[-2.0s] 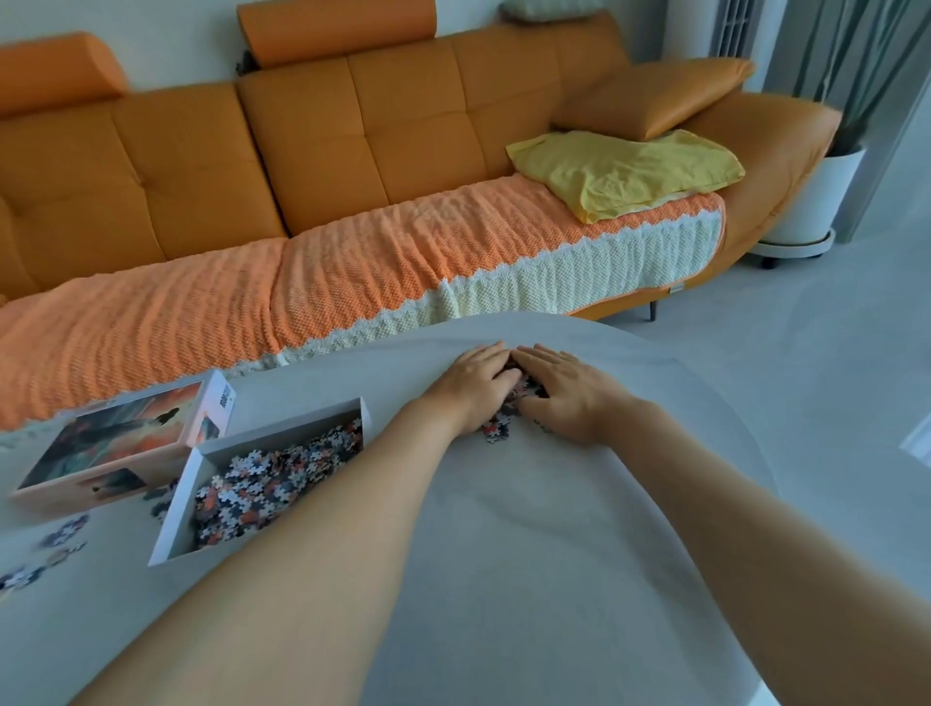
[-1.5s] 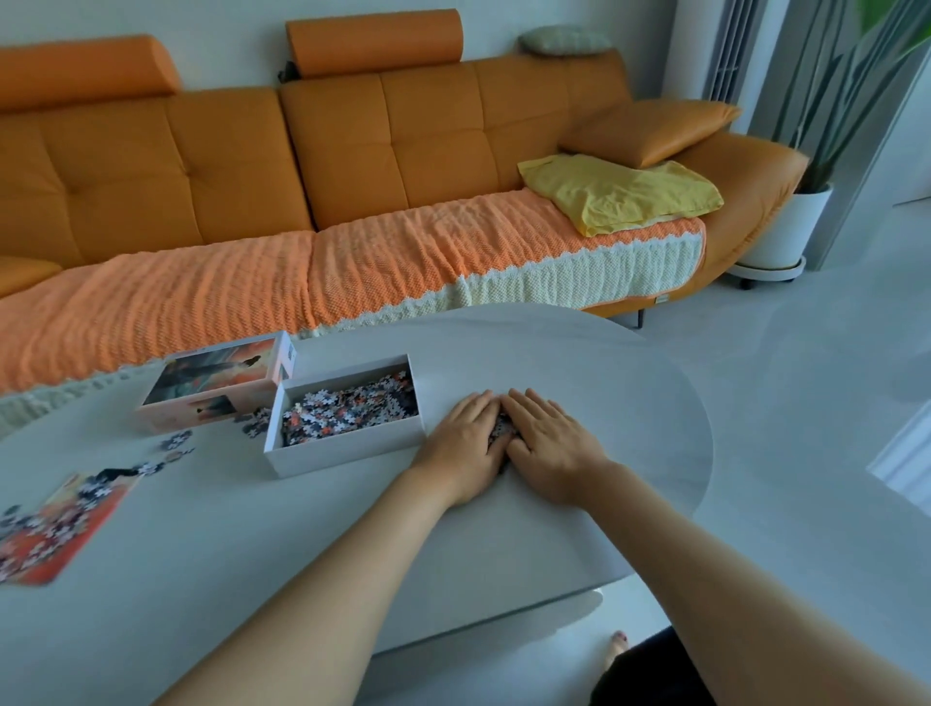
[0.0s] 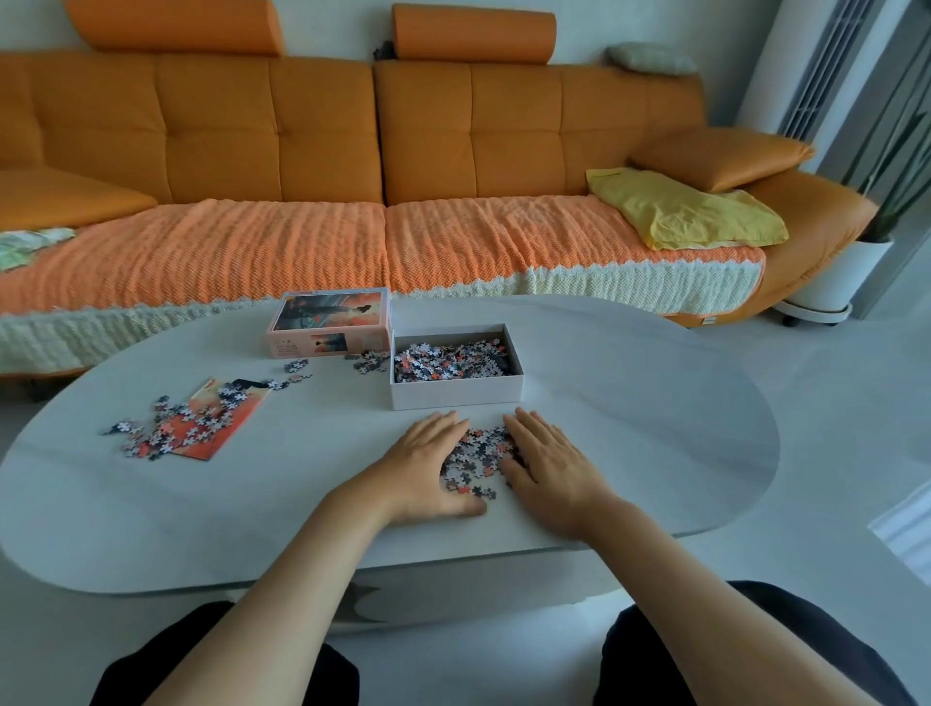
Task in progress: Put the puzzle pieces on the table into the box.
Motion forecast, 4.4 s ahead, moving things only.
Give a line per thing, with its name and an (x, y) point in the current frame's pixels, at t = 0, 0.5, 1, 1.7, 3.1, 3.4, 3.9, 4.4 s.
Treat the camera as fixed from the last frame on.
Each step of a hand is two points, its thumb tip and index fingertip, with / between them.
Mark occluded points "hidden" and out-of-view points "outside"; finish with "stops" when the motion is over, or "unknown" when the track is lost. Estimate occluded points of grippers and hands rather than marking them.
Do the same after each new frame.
pile of puzzle pieces: (477, 459) (440, 451) (447, 450) (444, 385) (445, 460) (458, 459) (448, 438) (440, 433)
left hand: (489, 500)/(467, 412) (459, 467)/(447, 400) (435, 439)/(439, 403) (430, 391)/(435, 386) (403, 462)/(411, 429) (415, 444)/(420, 412) (442, 446)/(438, 420) (439, 443)/(440, 422)
right hand: (503, 451)/(507, 409) (453, 432)/(441, 412) (448, 441)/(446, 400) (441, 391)/(437, 387) (451, 426)/(418, 408) (478, 407)/(441, 402) (451, 456)/(449, 412) (441, 444)/(438, 422)

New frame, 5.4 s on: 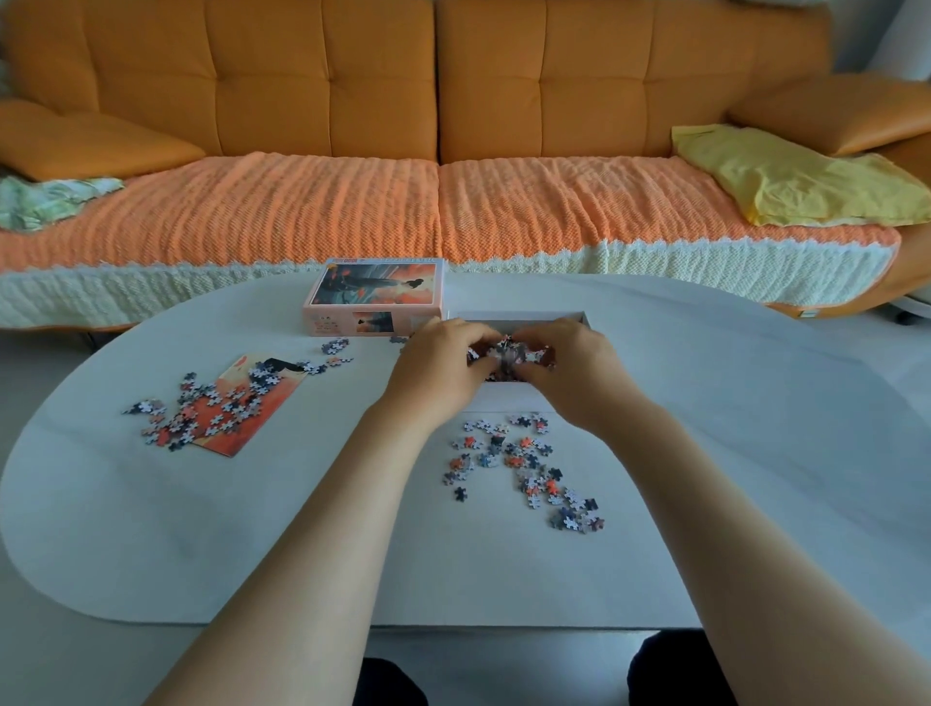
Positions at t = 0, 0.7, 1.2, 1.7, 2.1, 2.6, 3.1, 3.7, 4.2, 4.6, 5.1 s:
pile of puzzle pieces: (509, 354) (525, 468) (536, 479) (538, 463) (516, 455) (500, 451) (499, 447) (505, 351) (487, 460) (488, 469) (512, 468)
left hand: (497, 353)/(503, 334) (480, 386)/(492, 376) (533, 476)/(525, 420) (559, 489)/(545, 417) (513, 483)/(503, 406) (499, 471)/(499, 426) (495, 457)/(490, 442) (498, 358)/(500, 333) (475, 413)/(479, 393) (451, 472)/(465, 449) (517, 482)/(520, 430)
right hand: (519, 360)/(512, 337) (534, 392)/(509, 390) (571, 432)/(531, 424) (557, 483)/(546, 440) (532, 485)/(533, 421) (509, 468)/(502, 428) (511, 443)/(498, 441) (518, 360)/(516, 343) (502, 408)/(486, 396) (514, 444)/(473, 437) (569, 483)/(558, 474)

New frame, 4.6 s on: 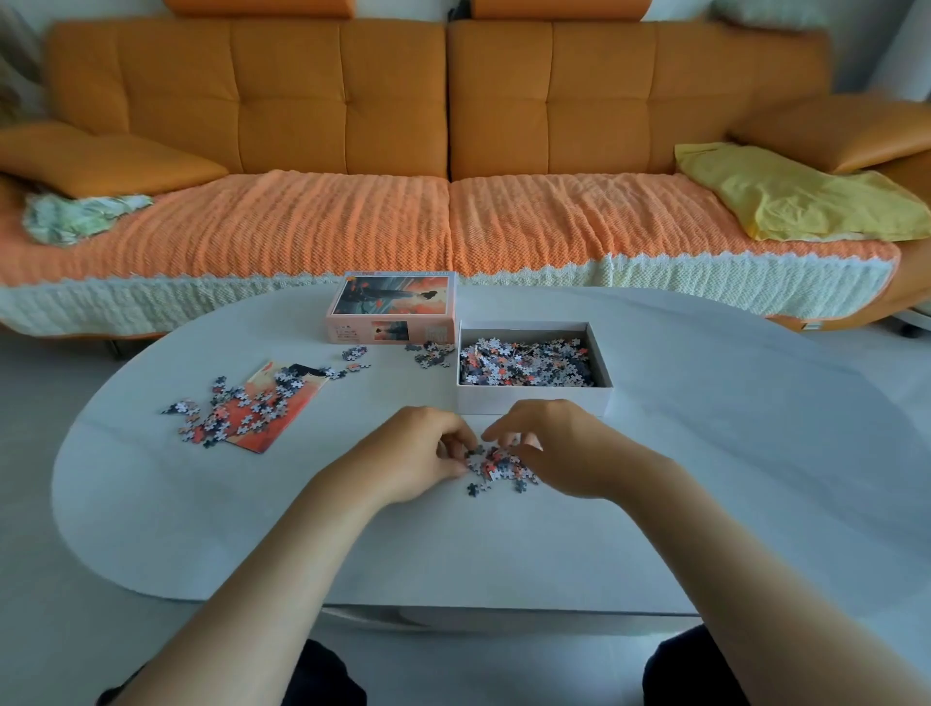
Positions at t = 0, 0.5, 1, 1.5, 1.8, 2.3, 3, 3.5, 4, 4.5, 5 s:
pile of puzzle pieces: (498, 466) (520, 465) (506, 463) (502, 459) (501, 451) (517, 351) (511, 462) (511, 462) (511, 462) (509, 460) (506, 451)
left hand: (463, 468)/(476, 447) (525, 478)/(528, 431) (485, 490)/(491, 429) (499, 469)/(501, 447) (495, 462)/(498, 442) (511, 362)/(512, 352) (512, 372)/(511, 367) (528, 397)/(519, 355) (522, 389)/(513, 333) (469, 462)/(481, 444) (501, 463)/(501, 413)
right hand: (522, 443)/(484, 437) (573, 479)/(563, 471) (521, 483)/(518, 428) (514, 468)/(506, 453) (516, 458)/(503, 448) (526, 360)/(524, 351) (519, 387)/(507, 365) (521, 388)/(524, 352) (536, 386)/(534, 348) (531, 476)/(516, 439) (526, 462)/(519, 436)

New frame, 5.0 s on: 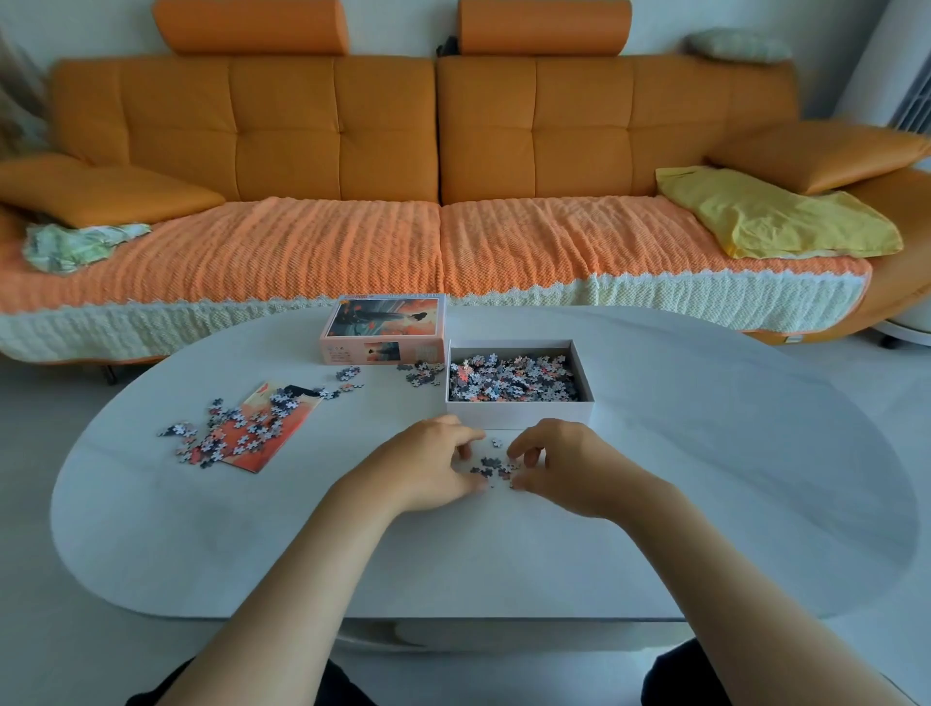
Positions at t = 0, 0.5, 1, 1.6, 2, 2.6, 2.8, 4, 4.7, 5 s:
pile of puzzle pieces: (495, 466) (493, 463) (491, 462) (488, 469) (487, 469) (502, 417) (507, 374) (498, 471) (535, 398) hidden
left hand: (488, 477)/(488, 430) (489, 476)/(496, 448) (490, 472)/(495, 457) (483, 473)/(486, 452) (484, 477)/(483, 465) (496, 428)/(497, 419) (499, 375)/(505, 366) (478, 467)/(481, 455) (505, 463)/(504, 460) (496, 379)/(501, 375)
right hand: (512, 476)/(506, 451) (500, 473)/(495, 455) (496, 475)/(494, 460) (493, 487)/(497, 464) (492, 484)/(493, 464) (510, 431)/(508, 420) (514, 381)/(513, 371) (506, 473)/(497, 462) (533, 400)/(538, 399) (539, 379)/(527, 374)

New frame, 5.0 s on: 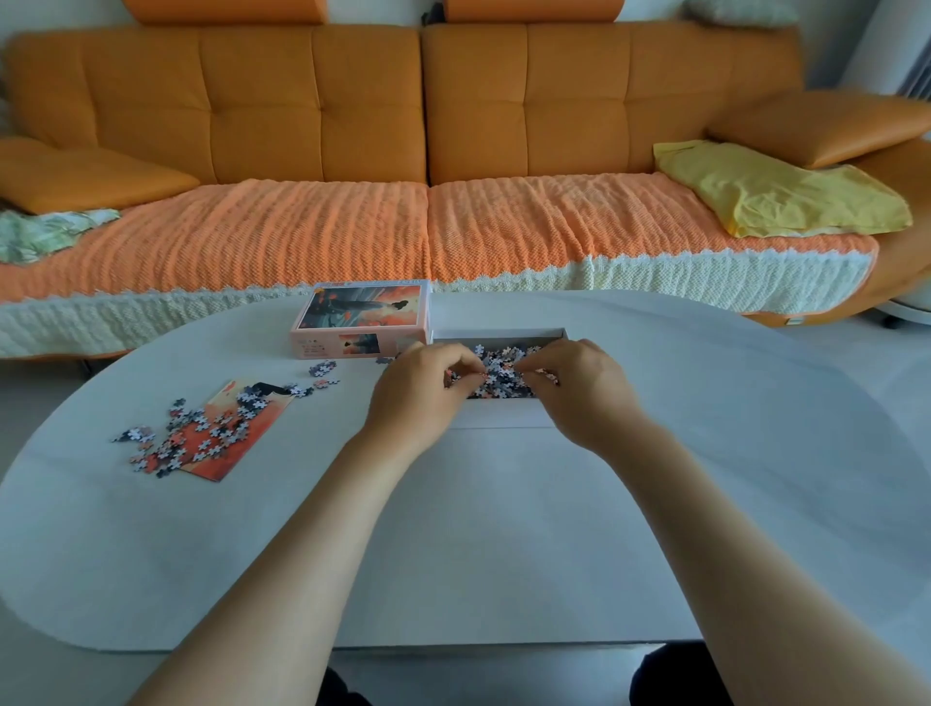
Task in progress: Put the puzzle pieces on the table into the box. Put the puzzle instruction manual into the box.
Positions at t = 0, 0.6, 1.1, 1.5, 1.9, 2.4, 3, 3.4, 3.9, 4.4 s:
second batch of puzzle pieces: (193, 434) (193, 434) (193, 434) (193, 434) (240, 437) (237, 442) (238, 454) (249, 472) (263, 469) (307, 443)
left hand: (480, 374)/(486, 370) (470, 407)/(463, 356) (322, 398)/(312, 361) (287, 411)/(312, 404) (233, 437)/(218, 401) (210, 436)/(217, 403) (199, 462)/(192, 419) (200, 439)/(225, 412) (192, 432)/(181, 402) (270, 455)/(283, 417)
right hand: (528, 373)/(515, 368) (491, 402)/(493, 373) (341, 402)/(340, 365) (301, 402)/(304, 383) (228, 421)/(230, 391) (214, 449)/(215, 423) (235, 422)/(236, 396) (229, 433)/(221, 411) (294, 431)/(275, 420) (319, 387)/(321, 384)

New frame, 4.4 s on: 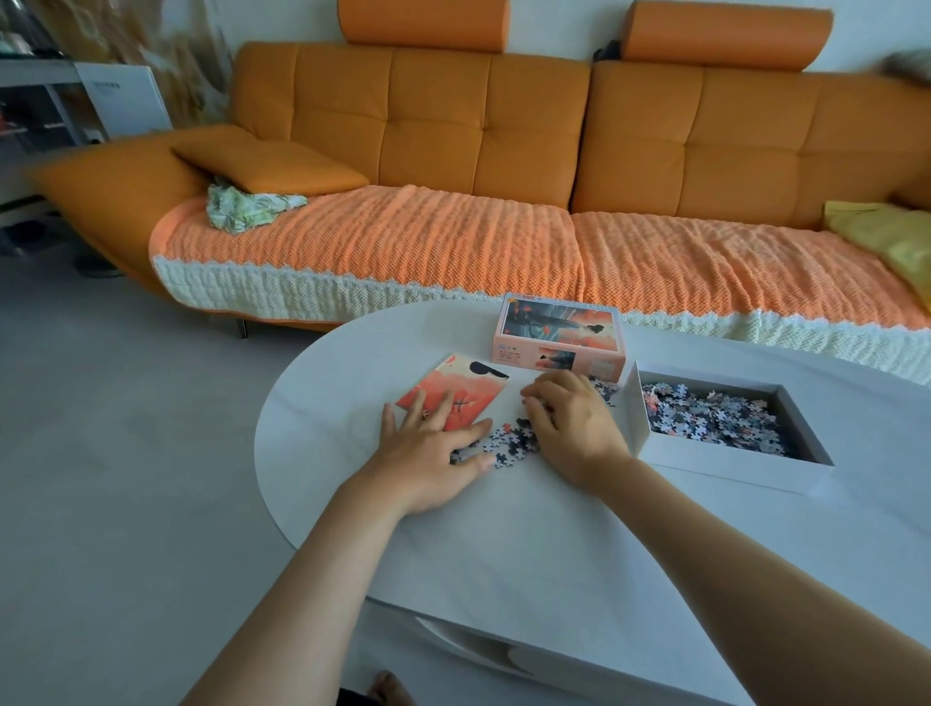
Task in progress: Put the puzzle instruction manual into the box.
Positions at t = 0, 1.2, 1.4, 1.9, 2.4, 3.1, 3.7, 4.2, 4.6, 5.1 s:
second batch of puzzle pieces: (499, 444) (503, 459) (500, 461) (511, 483) (624, 520) (622, 518) (593, 544) (694, 539) (732, 549) (700, 521)
left hand: (492, 450)/(493, 416) (497, 407)/(478, 380) (480, 421)/(464, 381) (550, 510)/(506, 422) (661, 533)/(635, 440) (504, 503)/(469, 443) (608, 581)/(554, 458) (726, 557)/(689, 455) (766, 517)/(757, 454) (706, 521)/(697, 484)
right hand: (537, 395)/(528, 392) (544, 401)/(552, 389) (530, 417)/(533, 390) (524, 465)/(505, 427) (638, 500)/(606, 471) (489, 470)/(466, 434) (587, 506)/(566, 454) (710, 516)/(683, 476) (780, 491)/(749, 472) (736, 532)/(723, 491)

